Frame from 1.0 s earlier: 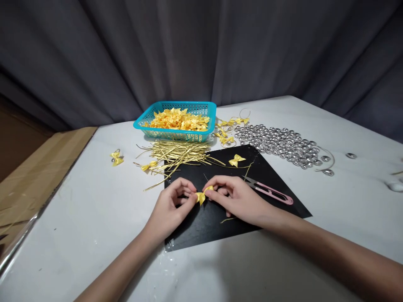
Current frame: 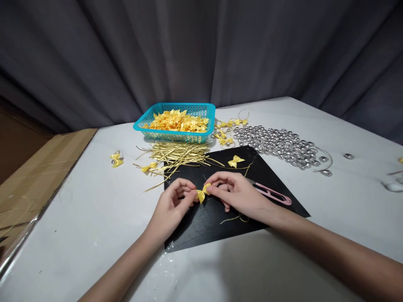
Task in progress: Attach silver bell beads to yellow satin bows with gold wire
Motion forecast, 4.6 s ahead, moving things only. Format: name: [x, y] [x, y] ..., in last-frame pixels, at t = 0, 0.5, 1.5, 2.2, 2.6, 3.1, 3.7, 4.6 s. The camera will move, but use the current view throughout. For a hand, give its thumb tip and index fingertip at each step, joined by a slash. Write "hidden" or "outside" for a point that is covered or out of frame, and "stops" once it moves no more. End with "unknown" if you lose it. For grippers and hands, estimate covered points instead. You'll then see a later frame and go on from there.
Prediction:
thin gold wire: [239, 217] [239, 217] [239, 217] [239, 217] [239, 217] [239, 217] [239, 217] [246, 205]
left hand: [200, 192]/[195, 190] [198, 199]/[196, 187] [192, 204]/[201, 205] [192, 209]/[202, 202] [180, 191]/[185, 196] [167, 176]/[168, 175] [164, 178]/[166, 182] [199, 203]/[206, 193]
right hand: [204, 189]/[204, 189] [209, 193]/[213, 193] [210, 188]/[209, 191] [212, 190]/[204, 188] [225, 162]/[220, 162] [222, 167]/[221, 164] [264, 149]/[267, 149] [253, 164]/[251, 165]

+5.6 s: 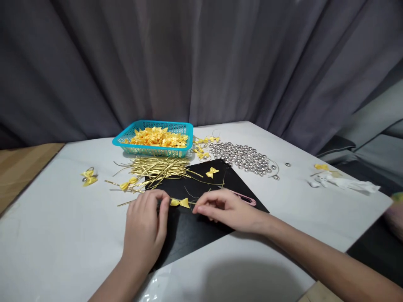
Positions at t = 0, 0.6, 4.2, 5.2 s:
thin gold wire: [196, 204] [187, 210] [228, 235] [189, 213]
left hand: [165, 200]/[168, 203] [182, 212]/[184, 208] [195, 229]/[194, 203] [192, 207]/[197, 212]
right hand: [195, 208]/[194, 215] [190, 214]/[187, 217] [213, 220]/[206, 220] [203, 208]/[198, 210]

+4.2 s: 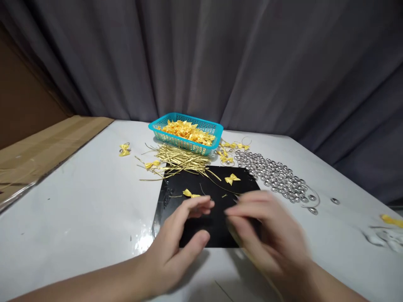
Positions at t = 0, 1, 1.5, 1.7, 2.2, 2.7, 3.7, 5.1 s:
thin gold wire: [242, 244] [204, 208] [207, 210] [207, 211] [205, 210] [208, 210] [205, 213] [205, 212]
left hand: [205, 225]/[210, 200] [205, 204]/[210, 211] [207, 208]/[209, 208] [209, 212]/[210, 215] [207, 210]/[205, 220] [208, 211]/[205, 220] [203, 210]/[198, 211] [203, 210]/[204, 217]
right hand: [226, 224]/[219, 221] [216, 210]/[211, 209] [214, 214]/[210, 211] [214, 214]/[209, 211] [207, 205]/[205, 210] [207, 213]/[201, 209] [204, 212]/[204, 214] [207, 211]/[206, 214]

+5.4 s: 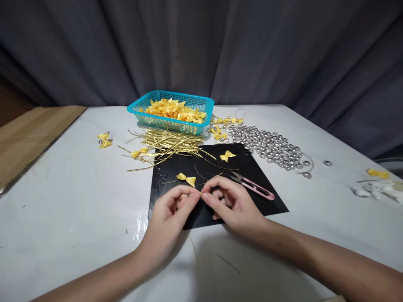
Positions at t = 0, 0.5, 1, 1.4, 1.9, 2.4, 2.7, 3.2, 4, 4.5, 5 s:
thin gold wire: [200, 194] [201, 195] [201, 195] [201, 198] [200, 198] [200, 201] [199, 198] [202, 195] [202, 191] [177, 221] [185, 172]
left hand: [199, 192]/[200, 199] [199, 192]/[201, 205] [201, 194]/[201, 197] [200, 194]/[201, 202] [200, 192]/[202, 203] [199, 192]/[200, 204] [198, 192]/[200, 203] [199, 192]/[199, 203] [199, 190]/[199, 200] [174, 170]/[175, 182] [140, 145]/[140, 156]
right hand: [202, 194]/[202, 195] [201, 194]/[203, 196] [201, 194]/[205, 199] [202, 192]/[205, 196] [200, 193]/[202, 197] [204, 204]/[203, 205] [205, 200]/[202, 200] [208, 196]/[202, 199] [213, 177]/[217, 183] [175, 234]/[171, 231] [222, 174]/[216, 173]

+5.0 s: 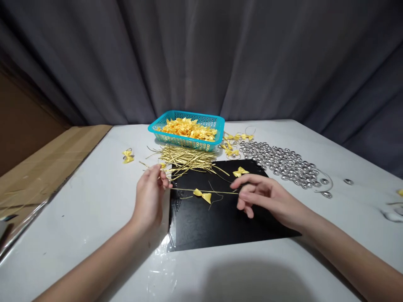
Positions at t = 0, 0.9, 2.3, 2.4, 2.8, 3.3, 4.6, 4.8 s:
yellow satin bow: [202, 195] [210, 200] [215, 197] [217, 197] [220, 191] [218, 196] [218, 203] [217, 203]
thin gold wire: [205, 191] [234, 208] [228, 208] [228, 208] [227, 207] [220, 211] [228, 207] [227, 206]
left hand: [165, 165]/[164, 175] [205, 200]/[208, 203] [219, 202]/[214, 191] [220, 204]/[214, 190] [215, 200]/[217, 195] [220, 201]/[219, 201] [221, 208]/[221, 205] [220, 207]/[218, 200]
right hand: [241, 194]/[234, 193] [242, 188]/[237, 194] [228, 198]/[222, 203] [228, 198]/[221, 203] [235, 204]/[224, 201] [236, 218]/[223, 210] [227, 201]/[220, 206] [229, 201]/[222, 206]

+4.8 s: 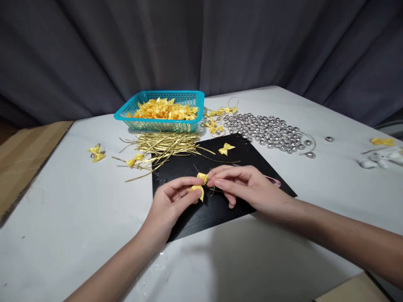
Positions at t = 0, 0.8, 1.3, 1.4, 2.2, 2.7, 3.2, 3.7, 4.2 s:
yellow satin bow: [200, 185] [200, 189] [200, 187] [199, 186] [203, 196] [205, 199] stops
left hand: [203, 189]/[202, 182] [201, 189]/[204, 184] [202, 189]/[202, 182] [200, 187]/[200, 179] [208, 201]/[209, 190] [210, 204]/[213, 193] [210, 207]/[214, 196] stops
right hand: [212, 182]/[206, 188] [214, 181]/[207, 187] [214, 179]/[202, 179] [213, 181]/[201, 181] [231, 186]/[214, 185] [235, 190]/[220, 195] [235, 195]/[216, 201] [235, 194]/[214, 202] [237, 194]/[211, 201]

